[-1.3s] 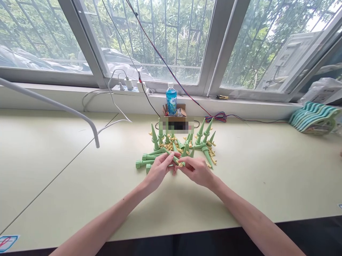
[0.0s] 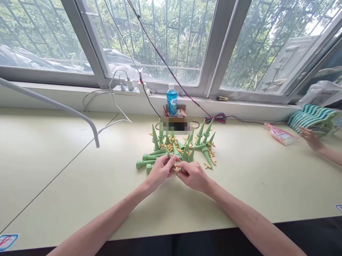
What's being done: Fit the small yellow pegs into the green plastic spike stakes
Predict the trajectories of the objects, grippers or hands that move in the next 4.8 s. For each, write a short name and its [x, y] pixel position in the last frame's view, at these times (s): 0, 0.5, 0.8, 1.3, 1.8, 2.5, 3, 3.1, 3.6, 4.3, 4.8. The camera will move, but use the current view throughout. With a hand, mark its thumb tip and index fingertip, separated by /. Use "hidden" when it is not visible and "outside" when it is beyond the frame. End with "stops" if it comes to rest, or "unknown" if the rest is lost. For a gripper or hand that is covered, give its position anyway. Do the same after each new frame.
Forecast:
green plastic spike stake: [175, 164] [175, 163] [175, 163] [174, 163] [175, 162] [176, 162] [183, 164] [186, 164] [201, 146] [196, 150] [196, 150]
left hand: [178, 156]/[179, 163] [179, 156]/[178, 164] [179, 156]/[177, 165] [179, 157]/[177, 166] [177, 155]/[177, 163] [179, 162]/[185, 161] [180, 165]/[187, 155] [179, 164]/[186, 154] [185, 173]/[186, 178] [187, 178]/[186, 186] [187, 178]/[186, 186]
right hand: [178, 169]/[177, 171] [177, 170]/[179, 172] [176, 171]/[179, 173] [176, 171]/[181, 175] [177, 169]/[179, 170] [178, 168]/[181, 171] [182, 170]/[187, 174] [186, 167]/[192, 172] [201, 144]/[205, 151] [196, 146]/[199, 151] [197, 145]/[198, 148]

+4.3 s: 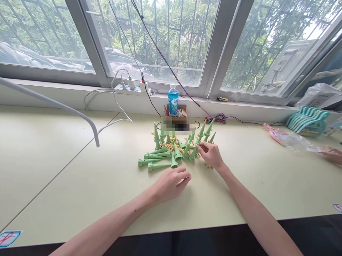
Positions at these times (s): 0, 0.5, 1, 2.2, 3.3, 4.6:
green plastic spike stake: [196, 149] [196, 149] [200, 143] [197, 143] [197, 142] [195, 140]
right hand: [196, 146]/[199, 151] [197, 145]/[198, 148] [203, 141]/[202, 142] [199, 141]/[197, 142] [198, 140]/[196, 138] [204, 150]/[198, 145]

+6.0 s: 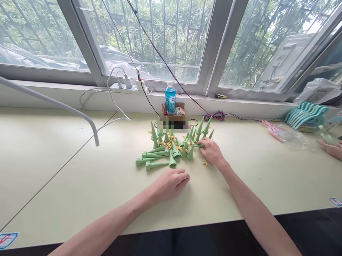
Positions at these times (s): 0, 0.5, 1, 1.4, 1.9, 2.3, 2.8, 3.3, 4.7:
green plastic spike stake: [199, 146] [200, 146] [201, 142] [205, 139] [188, 160] [184, 164] [182, 165] [181, 163] [179, 163]
left hand: [185, 179]/[183, 186] [185, 178]/[182, 186] [185, 178]/[183, 186] [186, 178]/[183, 185] [186, 172]/[181, 174] [183, 167]/[178, 171] [180, 169]/[182, 170] [180, 166]/[181, 169] [176, 158]/[176, 160]
right hand: [202, 147]/[196, 145] [202, 148]/[197, 146] [199, 141]/[200, 143] [204, 136]/[205, 138] [184, 157]/[191, 164] [179, 162]/[189, 168] [180, 160]/[189, 169] [183, 157]/[190, 166] [185, 153]/[190, 163]

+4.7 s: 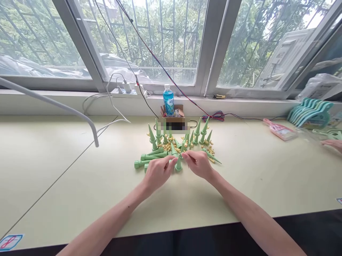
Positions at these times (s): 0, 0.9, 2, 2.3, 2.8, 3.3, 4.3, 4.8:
small yellow peg: hidden hidden [173, 142] [182, 155] [183, 159] [184, 157] [180, 159] [180, 160]
left hand: [175, 159]/[175, 162] [166, 149]/[168, 151] [172, 145]/[171, 147] [176, 160]/[177, 159] [177, 165]/[176, 158] [180, 168]/[181, 167] [177, 155]/[176, 156] [177, 157]/[178, 157]
right hand: [184, 154]/[189, 164] [182, 159]/[192, 168] [188, 153]/[194, 164] [187, 158]/[187, 160] [187, 155]/[190, 165] [188, 153]/[191, 163] [184, 156]/[182, 161] [184, 156]/[182, 161]

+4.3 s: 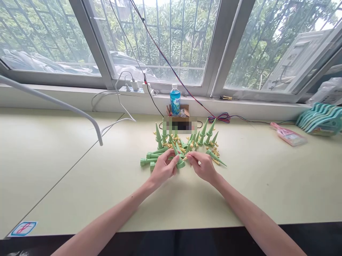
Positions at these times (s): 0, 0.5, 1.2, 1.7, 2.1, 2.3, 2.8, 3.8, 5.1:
left hand: [182, 155]/[181, 156] [182, 156]/[183, 157] [181, 155]/[179, 156] [182, 159]/[180, 158] [181, 157]/[180, 157] [179, 154]/[179, 155] [179, 153]/[178, 154] [182, 163]/[183, 161] [182, 159]/[181, 159]
right hand: [189, 156]/[186, 160] [189, 156]/[186, 161] [188, 156]/[186, 162] [187, 156]/[193, 166] [187, 157]/[191, 166] [184, 160]/[183, 157] [184, 162]/[182, 158] [185, 159]/[191, 168] [185, 160]/[186, 167]

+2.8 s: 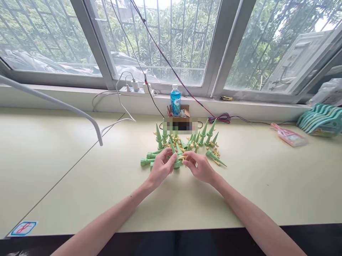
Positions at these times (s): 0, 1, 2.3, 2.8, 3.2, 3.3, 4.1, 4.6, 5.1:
left hand: [180, 153]/[178, 154] [182, 163]/[183, 161] [183, 160]/[181, 159] [183, 160]/[182, 159] [181, 157]/[181, 157] [180, 155]/[180, 156] [183, 161]/[183, 159] stops
right hand: [184, 162]/[182, 158] [186, 159]/[191, 168] [185, 160]/[187, 168] [186, 159]/[189, 169] [184, 161]/[183, 163] [182, 163]/[181, 160] [186, 159]/[191, 169] [186, 159]/[190, 168] [185, 158]/[186, 164]

